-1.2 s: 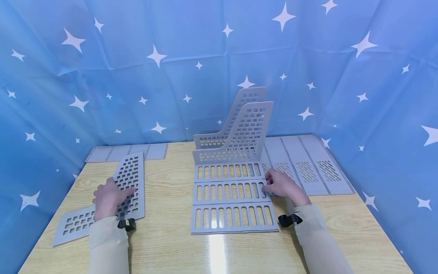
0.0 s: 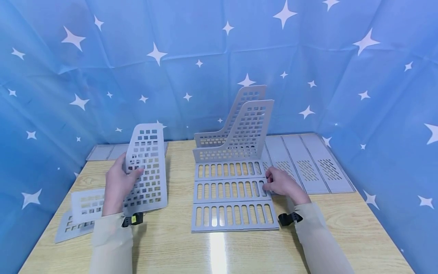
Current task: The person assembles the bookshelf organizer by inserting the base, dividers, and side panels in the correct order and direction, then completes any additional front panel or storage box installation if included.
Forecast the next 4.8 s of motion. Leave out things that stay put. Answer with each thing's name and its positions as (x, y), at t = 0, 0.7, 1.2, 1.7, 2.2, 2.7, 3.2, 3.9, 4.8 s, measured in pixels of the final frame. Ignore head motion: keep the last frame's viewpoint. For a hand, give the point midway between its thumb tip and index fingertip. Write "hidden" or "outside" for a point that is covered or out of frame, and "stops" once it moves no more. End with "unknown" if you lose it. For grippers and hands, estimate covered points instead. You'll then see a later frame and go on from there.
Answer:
gray L-shaped perforated divider: (142, 183) (167, 164) (171, 163) (173, 164) (179, 164) (176, 158) (177, 159) (184, 160) (203, 161)
left hand: (138, 159) (165, 157) (169, 158) (172, 155) (179, 158) (141, 157) (138, 163) (153, 167) (164, 175)

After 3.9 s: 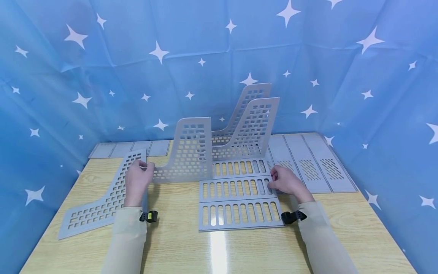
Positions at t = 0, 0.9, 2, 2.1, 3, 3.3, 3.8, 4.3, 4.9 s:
gray L-shaped perforated divider: (188, 158) (207, 159) (219, 159) (219, 158) (230, 157) (234, 157) (242, 156) (251, 155) (253, 150)
left hand: (156, 165) (167, 173) (179, 171) (179, 171) (188, 171) (191, 171) (197, 171) (210, 170) (211, 168)

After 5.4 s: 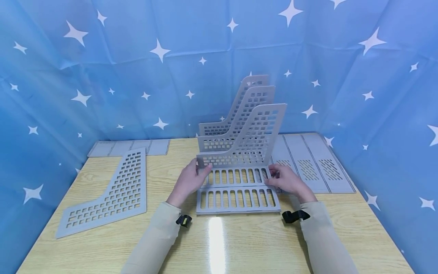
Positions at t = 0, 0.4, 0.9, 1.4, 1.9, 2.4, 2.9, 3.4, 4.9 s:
gray L-shaped perforated divider: (123, 193) (123, 193) (123, 193) (129, 197) (129, 197) (130, 189) (151, 166) (174, 163) (187, 167)
left hand: (210, 162) (192, 159) (140, 165) (131, 182) (129, 182) (128, 172) (154, 158) (178, 157) (188, 165)

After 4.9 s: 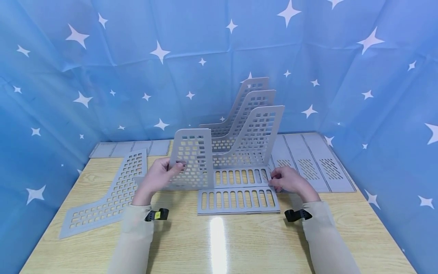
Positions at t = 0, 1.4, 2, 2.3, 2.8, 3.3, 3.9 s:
gray organizer base with two attached dividers: (235, 173) (235, 173) (230, 195) stops
gray L-shaped perforated divider: (251, 143) (251, 143) (254, 131) (246, 126) stops
gray L-shaped perforated divider: (188, 167) (191, 168) (222, 166) (236, 166) (247, 165) stops
left hand: (189, 165) (164, 170) (191, 177) (201, 178) (213, 177) (205, 171) (140, 174)
right hand: (274, 181) (277, 187) (271, 186) (272, 185) (271, 184) (270, 186) (269, 190)

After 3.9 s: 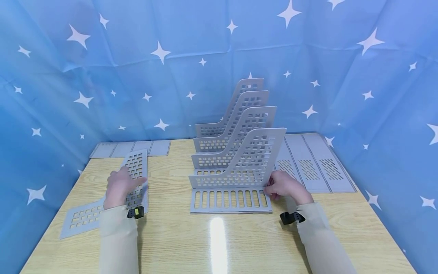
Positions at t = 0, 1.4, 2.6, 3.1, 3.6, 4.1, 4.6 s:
gray L-shaped perforated divider: (131, 196) (148, 183) (168, 181) (163, 189) (184, 190) (200, 190) (200, 190)
left hand: (140, 174) (151, 166) (172, 172) (166, 186) (187, 191) (172, 182) (164, 188)
right hand: (269, 190) (270, 190) (271, 192) (273, 200) (272, 201) (275, 202) (276, 207)

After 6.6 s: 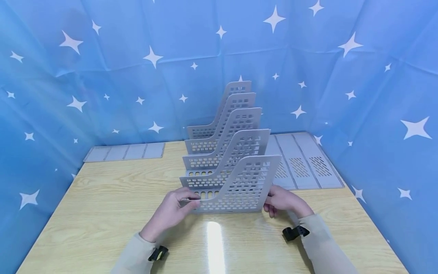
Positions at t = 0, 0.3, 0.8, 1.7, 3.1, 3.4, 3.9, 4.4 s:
gray organizer base with two attached dividers: (209, 171) (209, 171) (209, 171) (209, 171) (169, 156) (156, 150) (146, 148) (148, 146)
gray L-shaped perforated divider: (235, 126) (235, 126) (235, 126) (234, 125) (207, 146) (200, 148) (194, 154) (193, 155)
gray L-shaped perforated divider: (237, 151) (237, 151) (237, 151) (236, 153) (213, 172) (205, 174) (194, 178) (192, 180)
gray L-shaped perforated divider: (244, 190) (243, 191) (243, 191) (243, 192) (216, 198) (205, 201) (188, 203) (182, 201)
left hand: (205, 202) (188, 185) (182, 166) (196, 167) (156, 145) (152, 136) (154, 125) (159, 124)
right hand: (264, 201) (274, 190) (283, 149) (270, 141) (276, 155) (271, 164) (264, 185) (260, 191)

